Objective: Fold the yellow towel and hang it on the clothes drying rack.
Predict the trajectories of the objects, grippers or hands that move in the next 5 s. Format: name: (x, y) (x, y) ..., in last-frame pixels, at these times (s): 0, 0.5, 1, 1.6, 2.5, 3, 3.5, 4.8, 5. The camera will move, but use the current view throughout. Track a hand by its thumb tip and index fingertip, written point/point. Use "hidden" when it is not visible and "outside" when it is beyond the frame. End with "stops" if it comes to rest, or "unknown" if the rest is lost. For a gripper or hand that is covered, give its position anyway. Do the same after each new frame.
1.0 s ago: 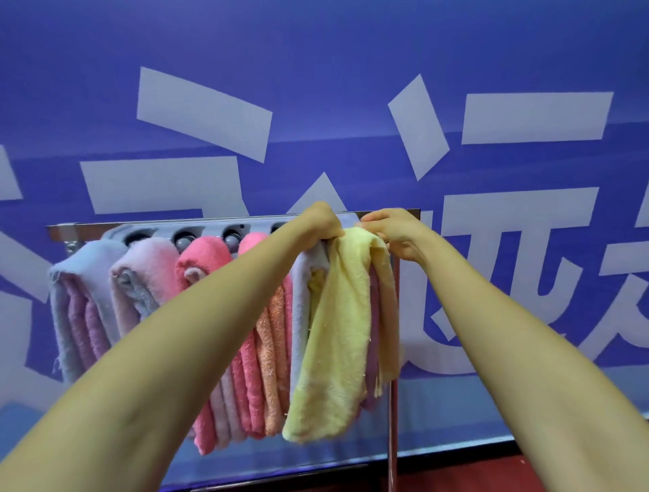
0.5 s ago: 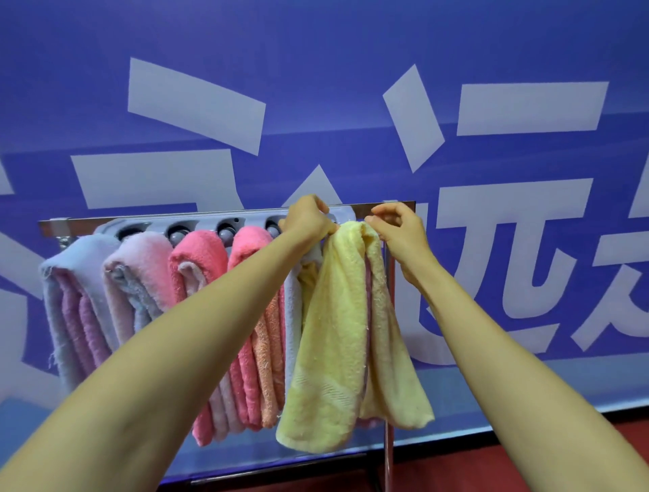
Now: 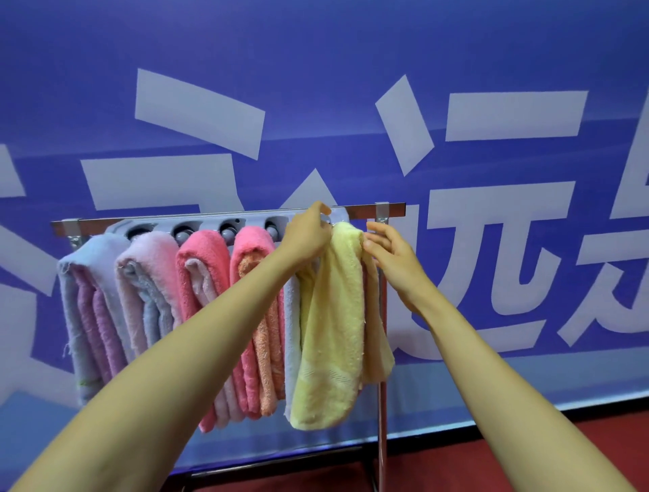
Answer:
yellow towel: (337, 323) (335, 322) (351, 310) (343, 311) (350, 312) (353, 303) (349, 308) (339, 299) (340, 298)
purple towel: (360, 331) (360, 331) (360, 331) (360, 331) (380, 329) (385, 319) (370, 309) (357, 312) (357, 312)
left hand: (325, 221)/(329, 211) (339, 245)/(331, 234) (348, 313)/(328, 309) (340, 331)/(332, 327) (354, 334)/(353, 332) (380, 353)/(349, 319) (369, 366)/(346, 330) (343, 404)/(330, 394) (351, 398)/(340, 393)
right hand: (364, 240)/(366, 222) (368, 252)/(367, 230) (374, 278)/(379, 257) (350, 309)/(365, 283) (385, 299)/(407, 272) (393, 295)/(406, 263) (366, 315)/(386, 283) (376, 373)/(381, 360) (380, 379)/(382, 362)

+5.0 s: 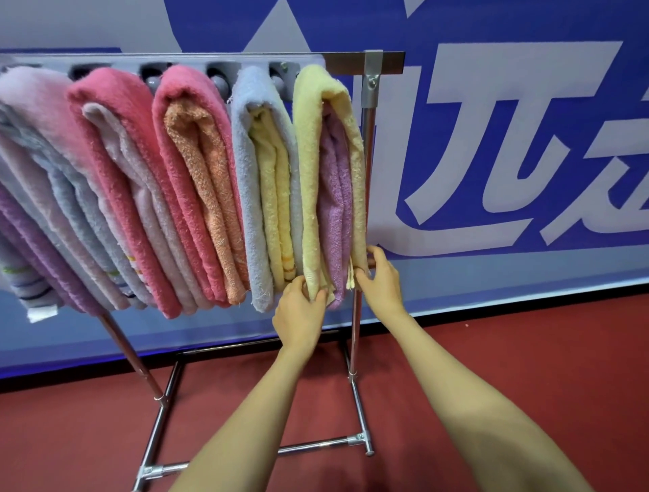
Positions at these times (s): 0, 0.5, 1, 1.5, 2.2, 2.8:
purple towel: (336, 198) (336, 198) (335, 196) (357, 193) (336, 195) (331, 192)
left hand: (322, 286)/(312, 282) (318, 306)/(310, 297) (318, 291)/(304, 287) (329, 292)/(315, 277) (340, 294)/(330, 268) (333, 300)/(347, 271)
right hand: (355, 269)/(358, 253) (359, 282)/(361, 264) (336, 264)/(356, 241) (384, 257)/(403, 229) (350, 275)/(365, 246) (343, 284)/(349, 263)

